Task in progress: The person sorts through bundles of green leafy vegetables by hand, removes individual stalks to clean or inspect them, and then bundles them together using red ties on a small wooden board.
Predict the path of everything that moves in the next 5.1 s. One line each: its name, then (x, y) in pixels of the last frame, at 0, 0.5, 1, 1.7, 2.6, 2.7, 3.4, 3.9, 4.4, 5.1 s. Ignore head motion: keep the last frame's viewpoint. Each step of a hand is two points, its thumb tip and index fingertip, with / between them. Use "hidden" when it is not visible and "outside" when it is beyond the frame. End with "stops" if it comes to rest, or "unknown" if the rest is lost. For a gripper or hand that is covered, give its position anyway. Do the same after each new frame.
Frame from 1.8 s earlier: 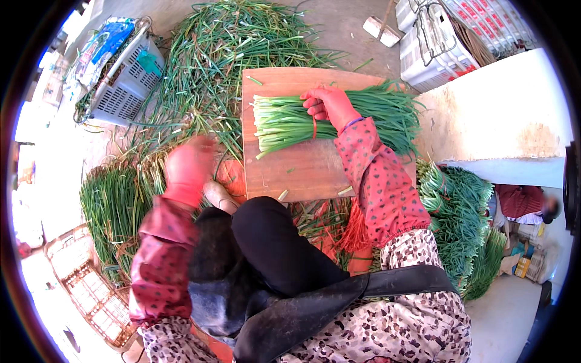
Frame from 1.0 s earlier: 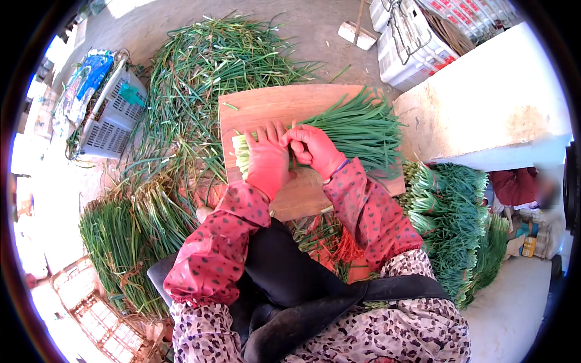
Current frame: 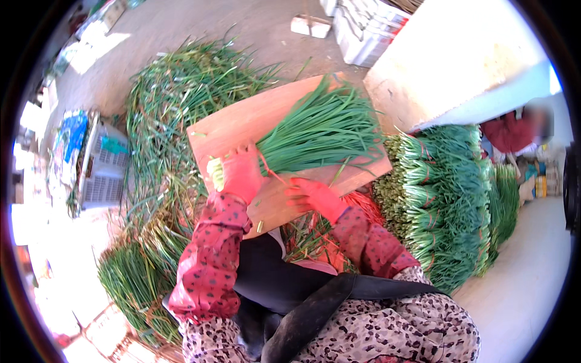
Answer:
tied bundle of green stalks: (295, 143) (253, 160) (267, 160) (281, 176) (266, 174) (274, 170) (281, 173) (293, 186) (290, 154) (307, 191)
left hand: (266, 177)/(249, 141) (263, 183)/(243, 177) (265, 197)/(260, 177) (280, 198)/(286, 179) (228, 207)/(253, 183) (257, 204)/(267, 180) (297, 206)/(290, 188) (303, 204)/(296, 188) (297, 206)/(292, 193) (305, 241)/(304, 208)
right hand: (298, 179)/(290, 181) (285, 190)/(284, 180) (285, 211)/(282, 169) unknown

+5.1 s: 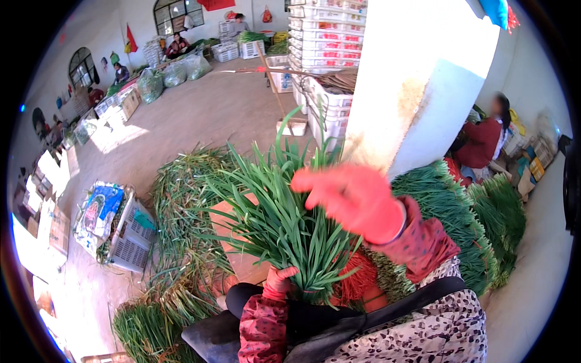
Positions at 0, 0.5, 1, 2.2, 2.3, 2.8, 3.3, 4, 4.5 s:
tied bundle of green stalks: (292, 236) (303, 230) (302, 236) (280, 233) (304, 229) (444, 192) (404, 185) (398, 189) (398, 189)
left hand: (295, 271)/(293, 250) (294, 272)/(293, 250) (292, 272)/(292, 250) (241, 231)/(254, 223) (260, 221)/(274, 215) (315, 208)/(311, 197) (165, 323)/(165, 314) outside outside
right hand: (314, 196)/(302, 179) (348, 164)/(325, 154) (306, 180)/(284, 174) (346, 235)/(340, 228) (340, 240)/(335, 220) (448, 205)/(437, 195) (396, 190)/(399, 196) (352, 274)/(358, 276) (324, 277)/(329, 278)

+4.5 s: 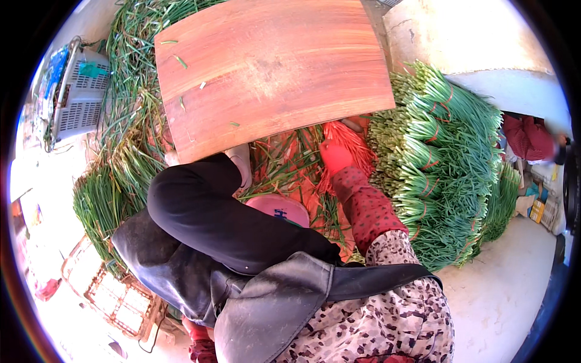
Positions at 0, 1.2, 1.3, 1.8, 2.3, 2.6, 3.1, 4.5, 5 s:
red tie: hidden (306, 100) (295, 71) (289, 65) (309, 24) (206, 59) hidden hidden hidden
handful of loose green stalks: hidden hidden hidden hidden hidden hidden hidden (172, 183) (170, 195)
left hand: (187, 307)/(191, 299) (210, 276)/(212, 270) (209, 279)/(211, 272) (213, 280)/(215, 274) (225, 305)/(225, 300) (156, 302)/(151, 299) (177, 177)/(176, 173) (163, 174)/(169, 169) (163, 184)/(165, 182)
right hand: (320, 144)/(325, 146) (341, 120)/(340, 118) (319, 96)/(321, 94) (300, 87)/(302, 97) (313, 49)/(317, 51) (216, 73)/(222, 74) (154, 144)/(160, 144) (166, 167)/(168, 165) (152, 161)/(159, 152)

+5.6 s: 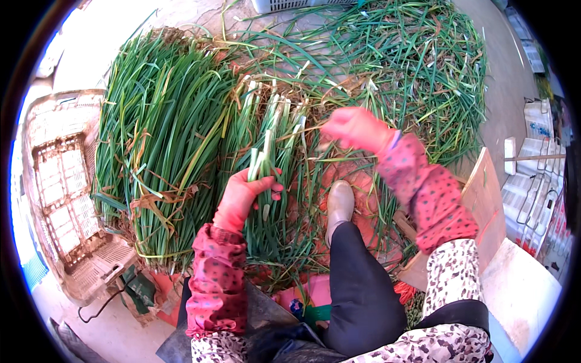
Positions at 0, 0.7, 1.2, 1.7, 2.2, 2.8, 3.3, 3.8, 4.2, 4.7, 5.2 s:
handful of loose green stalks: (261, 192) (255, 236) (250, 199) (247, 197) (248, 178) (248, 192) (269, 207) (236, 212) (259, 179) (235, 174) (209, 159)
left hand: (274, 176)/(277, 169) (272, 226)/(276, 224) (254, 174)/(256, 168) (251, 168)/(249, 161) (257, 157)/(252, 151) (263, 186)/(265, 184) (289, 200)/(286, 188) (246, 194)/(249, 192) (277, 161)/(275, 149) (254, 154)/(251, 156) (210, 109)/(220, 109)
right hand: (323, 128)/(329, 134) (371, 132)/(375, 127) (295, 163)/(293, 161) (274, 136)/(281, 139) (263, 140)/(265, 138) (289, 170)/(279, 166) (284, 194)/(292, 185) (320, 130)/(326, 128) (291, 131)/(300, 136) (256, 152)/(256, 146) (324, 203)/(325, 197)

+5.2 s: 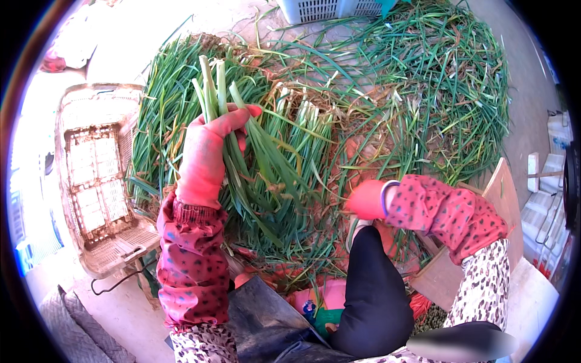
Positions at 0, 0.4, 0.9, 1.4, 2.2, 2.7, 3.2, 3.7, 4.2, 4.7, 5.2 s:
handful of loose green stalks: (241, 154) (265, 154) (298, 176) (311, 191) (251, 245) (292, 234) (300, 225) (303, 225) (293, 225) stops
left hand: (244, 113)/(252, 114) (272, 118)/(282, 114) (307, 148)/(316, 142) (318, 164)/(330, 162) (251, 203)/(259, 198) (307, 198)/(311, 196) (310, 185)/(310, 175) (310, 184)/(311, 178) (281, 178)/(283, 180) stops
right hand: (344, 207)/(345, 202) (286, 145)/(282, 130) (339, 119)/(341, 116) (287, 156)/(280, 145) (359, 170)/(346, 159) (337, 134)/(345, 130) (407, 110)/(401, 102) (361, 101)/(358, 96) (313, 104)/(316, 100) (281, 96)/(272, 91) (337, 111)/(346, 106)

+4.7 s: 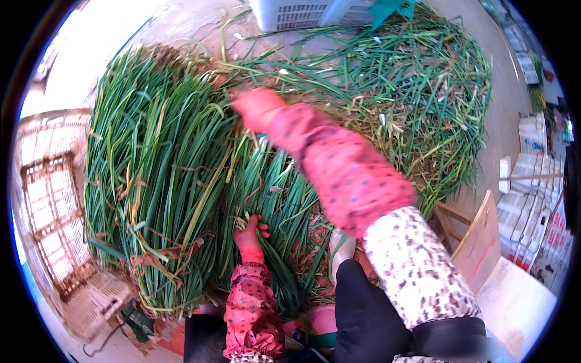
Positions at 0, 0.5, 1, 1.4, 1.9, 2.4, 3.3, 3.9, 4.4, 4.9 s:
handful of loose green stalks: (272, 261) (271, 261) (272, 259) (272, 257) (286, 282) (285, 242) (237, 312) (294, 223) (254, 246) (179, 347)
left hand: (254, 214)/(257, 216) (253, 216)/(256, 217) (250, 209)/(255, 212) (253, 210)/(256, 212) (287, 238)/(290, 235) (284, 194)/(280, 183) (218, 270)/(222, 252) (306, 199)/(292, 178) (260, 202)/(260, 191) unknown
right hand: (253, 117)/(242, 111) (318, 135)/(327, 128) (353, 169)/(353, 160) (498, 76)/(499, 69) (315, 167)/(315, 172) (298, 194)/(288, 177) (300, 142)/(304, 141) (296, 173)/(297, 169) (264, 223)/(257, 211) (336, 247)/(332, 241)

